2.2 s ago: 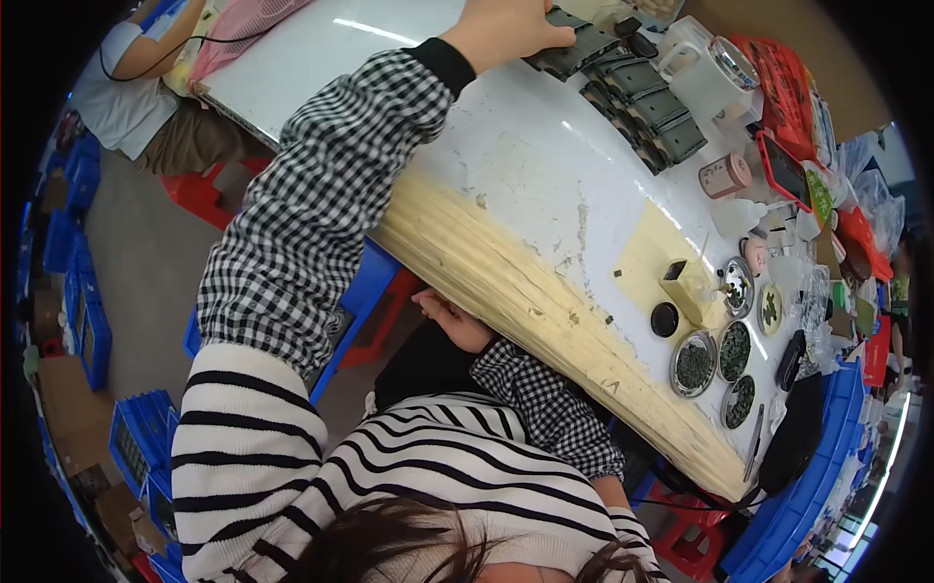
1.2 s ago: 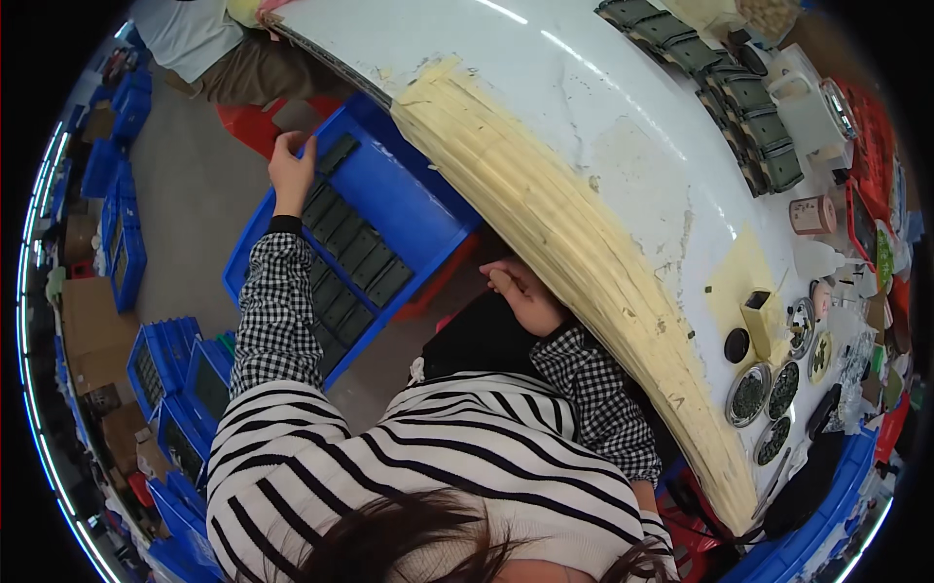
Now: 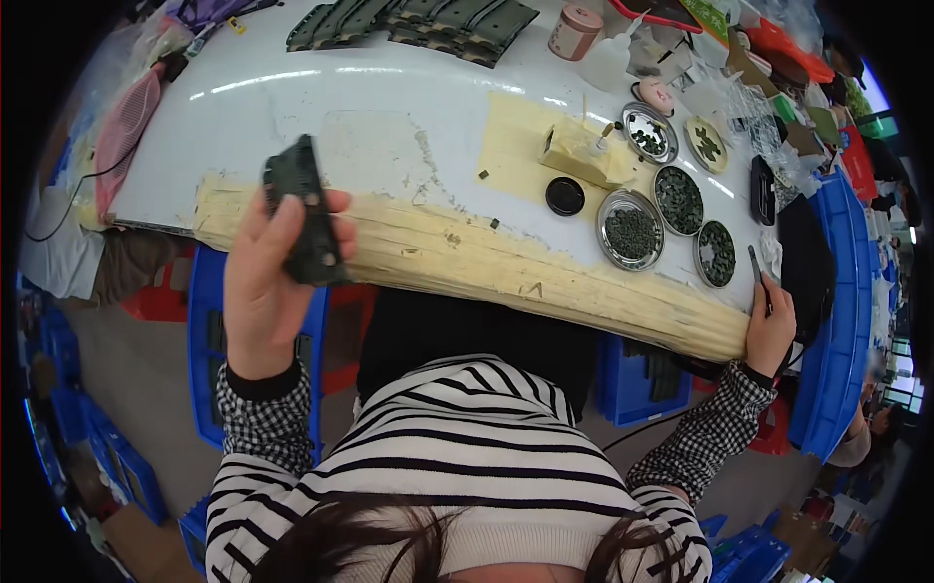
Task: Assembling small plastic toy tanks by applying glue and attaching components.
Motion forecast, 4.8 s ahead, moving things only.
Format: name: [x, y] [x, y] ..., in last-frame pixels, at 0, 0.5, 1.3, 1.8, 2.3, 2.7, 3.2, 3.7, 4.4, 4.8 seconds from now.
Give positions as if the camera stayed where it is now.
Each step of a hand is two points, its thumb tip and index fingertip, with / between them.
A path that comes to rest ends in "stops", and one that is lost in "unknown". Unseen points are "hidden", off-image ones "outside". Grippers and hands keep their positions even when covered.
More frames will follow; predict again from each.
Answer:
green camouflage toy tank hull: [305, 213] [503, 223] [486, 228] [484, 205] [481, 205] [475, 208] [472, 210] [470, 212] [462, 224] [457, 224]
metal tweezers: [757, 277] [760, 280] [725, 329] [692, 245] [688, 243] [692, 245] [685, 242] [724, 221] [696, 226] [695, 225]
left hand: [285, 207]/[309, 174] [515, 223]/[512, 172] [503, 223]/[516, 184] [498, 205]/[516, 173] [493, 208]/[514, 174] [484, 211]/[507, 176] [480, 211]/[501, 177] [474, 207]/[497, 176] [466, 219]/[491, 186] [463, 221]/[485, 186]
right hand: [763, 289]/[767, 276] [780, 287]/[779, 284] [776, 345]/[686, 292] [651, 225]/[649, 217] [650, 221]/[645, 216] [654, 221]/[650, 214] [651, 220]/[647, 214] [712, 195]/[678, 200] [665, 206]/[653, 204] [670, 204]/[657, 205]

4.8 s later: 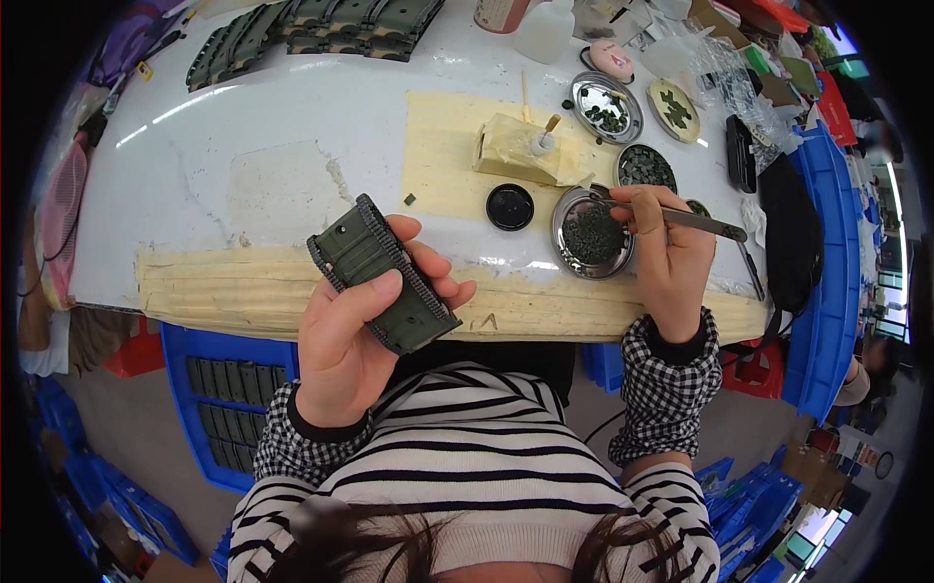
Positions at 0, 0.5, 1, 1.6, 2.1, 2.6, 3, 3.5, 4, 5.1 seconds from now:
green camouflage toy tank hull: [382, 274] [382, 275] [378, 269] [550, 213] [556, 204] [513, 229] [396, 287] [325, 267] [357, 273] [431, 250]
metal tweezers: [668, 216] [669, 217] [680, 228] [711, 241] [716, 235] [704, 166] [676, 142] [633, 279] [672, 251] [622, 304]
left hand: [384, 277]/[408, 220] [381, 279]/[405, 221] [437, 289]/[424, 228] [598, 240]/[580, 193] [604, 225]/[586, 188] [560, 219]/[554, 183] [393, 268]/[412, 215] [300, 252]/[324, 195] [349, 257]/[375, 206] [488, 241]/[471, 209]
right hand: [636, 195]/[622, 195] [641, 197]/[621, 193] [654, 200]/[621, 206] [688, 213]/[646, 218] [695, 206]/[653, 213] [668, 155]/[644, 160] [638, 141]/[629, 150] [577, 268]/[564, 252] [637, 228]/[617, 213] [532, 300]/[539, 248]

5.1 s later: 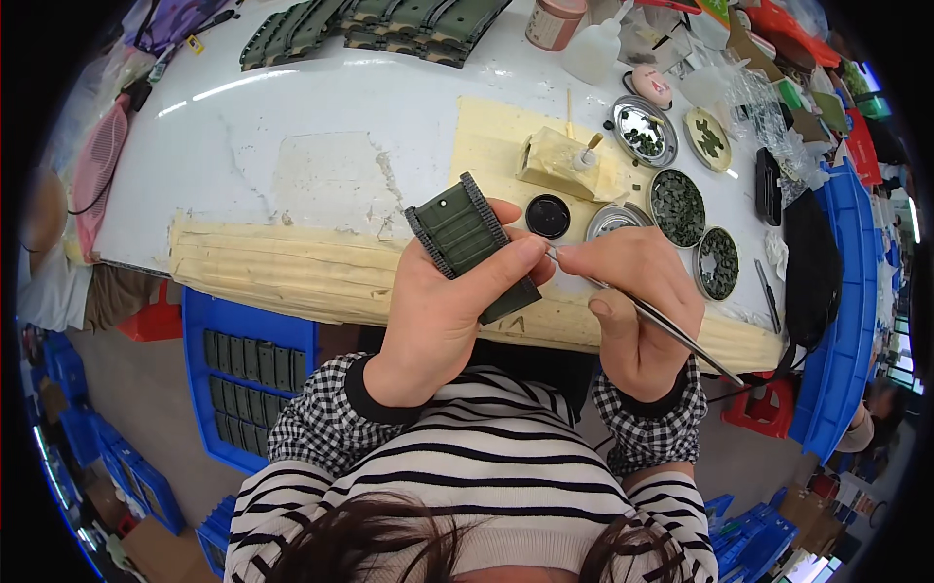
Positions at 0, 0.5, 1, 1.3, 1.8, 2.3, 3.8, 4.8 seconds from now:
green camouflage toy tank hull: [471, 248] [471, 253] [417, 241] [308, 229] [308, 227] [306, 228] [317, 215] [438, 254]
metal tweezers: [647, 313] [658, 275] [673, 272] [642, 270] [435, 76] [440, 74] [459, 81] [586, 382]
left hand: [526, 245]/[512, 214] [517, 254]/[509, 217] [454, 223]/[441, 193] [306, 198]/[309, 175] [306, 198]/[316, 174] [308, 201]/[321, 174] [328, 182]/[340, 158] [473, 233]/[485, 197]
right hand: [563, 302]/[575, 254] [658, 257]/[588, 248] [662, 251]/[605, 233] [585, 254]/[565, 228] [400, 117]/[411, 108] [399, 116]/[432, 112] [383, 125]/[390, 133] [515, 376]/[506, 306]

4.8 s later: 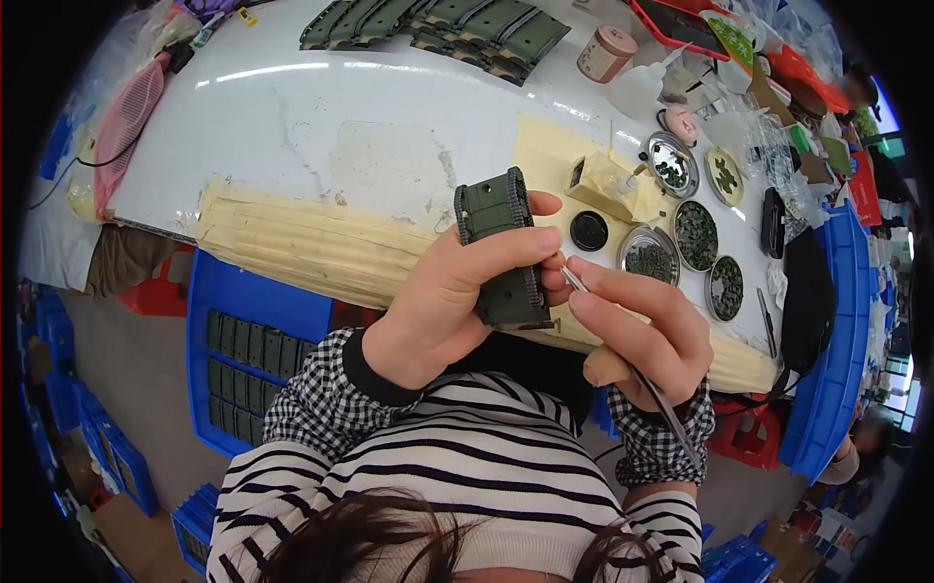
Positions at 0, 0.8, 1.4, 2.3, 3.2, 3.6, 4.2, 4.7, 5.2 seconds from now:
green camouflage toy tank hull: [504, 248] [534, 260] [534, 261] [534, 264] [448, 218] [468, 227] [490, 239] stops
metal tweezers: [633, 367] [646, 371] [644, 369] [640, 373] [662, 258] [661, 260] [662, 309] [661, 311] [653, 319]
left hand: [546, 232]/[546, 204] [578, 246]/[579, 224] unknown
right hand: [567, 362]/[572, 296] [582, 369]/[597, 302] [581, 367]/[597, 302] [579, 368]/[593, 305] [620, 238]/[612, 232] [620, 238]/[612, 229] [619, 294]/[598, 270] [614, 294]/[595, 268] [603, 293]/[588, 272]

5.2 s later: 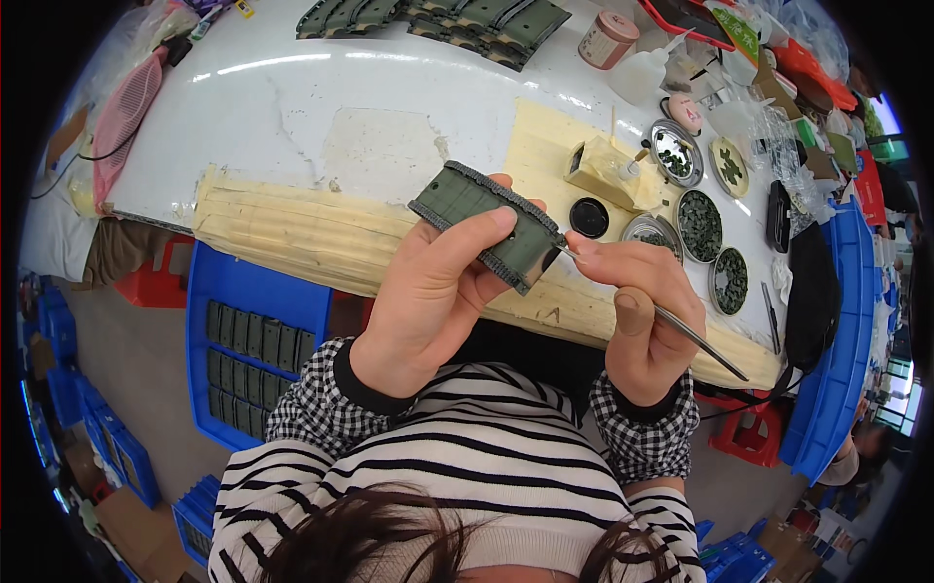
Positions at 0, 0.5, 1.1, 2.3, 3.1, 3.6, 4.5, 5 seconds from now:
green camouflage toy tank hull: [486, 226] [485, 228] [498, 236] [509, 241] [504, 243] [502, 242] [499, 230] [555, 271]
metal tweezers: [655, 310] [647, 321] [648, 356] [642, 369] [642, 360] [637, 358] [696, 275] [704, 290]
left hand: [499, 213]/[502, 183] [499, 217]/[501, 186] [504, 225]/[518, 191] [515, 233]/[530, 195] [509, 231]/[524, 194] [507, 230]/[521, 190] [518, 231]/[509, 173] [543, 227]/[564, 260]
right hand: [603, 282]/[586, 260] [587, 293]/[579, 265] [578, 332]/[582, 286] [570, 359]/[587, 306] [575, 349]/[580, 305] [581, 339]/[581, 302] [661, 250]/[662, 242] [672, 276]/[642, 268]

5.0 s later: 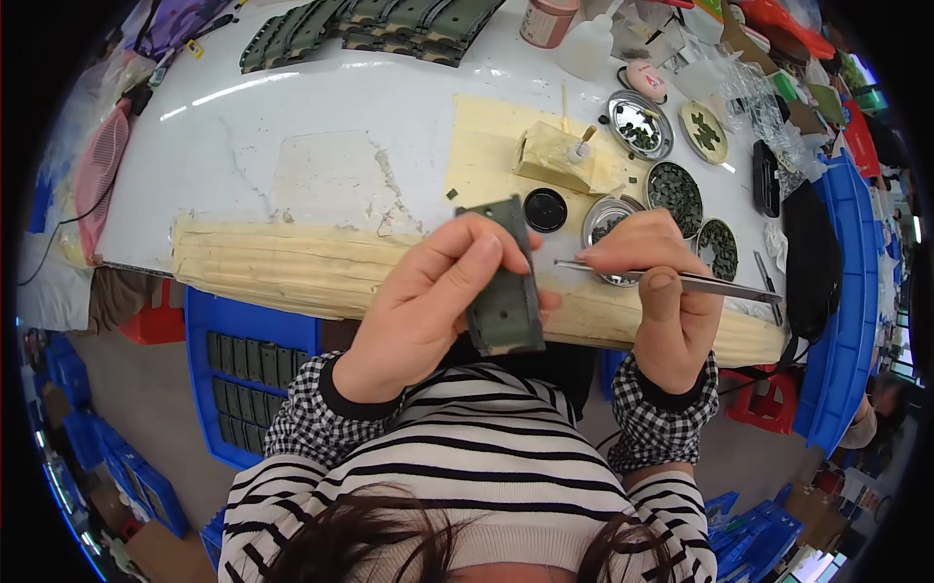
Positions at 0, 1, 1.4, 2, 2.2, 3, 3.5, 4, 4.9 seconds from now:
green camouflage toy tank hull: [501, 277] [503, 294] [503, 288] [415, 236] [419, 240] [424, 239] [424, 239] [424, 239] [407, 221]
metal tweezers: [671, 278] [616, 334] [612, 333] [624, 236] [624, 237] [599, 339] [588, 340] [570, 367] [636, 361]
left hand: [481, 233]/[512, 263] [482, 242]/[513, 278] [479, 243]/[514, 278] [409, 235]/[415, 167] [408, 234]/[418, 180] [421, 223]/[435, 189] unknown
right hand: [631, 266]/[598, 261] [539, 333]/[541, 276] [541, 323]/[539, 276] [575, 215]/[569, 207] [572, 216]/[566, 208] [538, 321]/[507, 296] [520, 322]/[499, 294] [498, 350]/[487, 309] [641, 384]/[579, 302]

